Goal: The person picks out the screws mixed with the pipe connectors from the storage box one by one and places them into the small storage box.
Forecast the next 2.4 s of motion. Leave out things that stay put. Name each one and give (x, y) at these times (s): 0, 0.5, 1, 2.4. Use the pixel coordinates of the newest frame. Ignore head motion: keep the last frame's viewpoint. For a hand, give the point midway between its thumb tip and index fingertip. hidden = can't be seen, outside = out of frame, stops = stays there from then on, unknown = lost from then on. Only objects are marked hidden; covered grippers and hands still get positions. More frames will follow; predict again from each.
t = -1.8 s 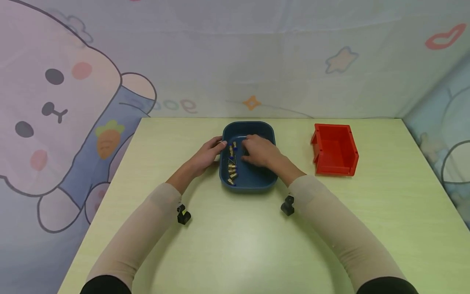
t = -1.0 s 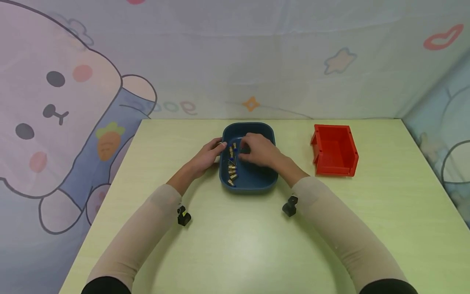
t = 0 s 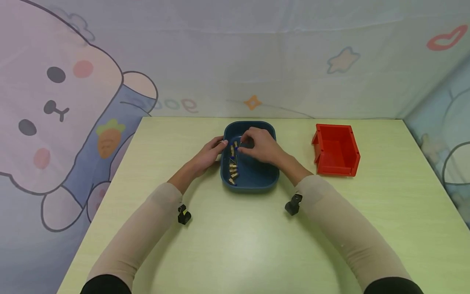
small silver screw: (239, 144) (239, 142) (244, 143) (265, 143)
right hand: (239, 146) (238, 145) (242, 146) (262, 146)

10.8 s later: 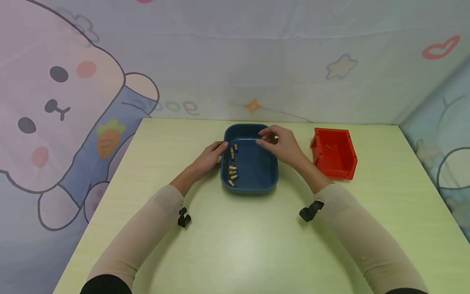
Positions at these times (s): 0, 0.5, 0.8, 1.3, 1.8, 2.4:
right hand: (256, 140) (248, 142) (245, 143) (244, 146) (243, 149) (239, 151)

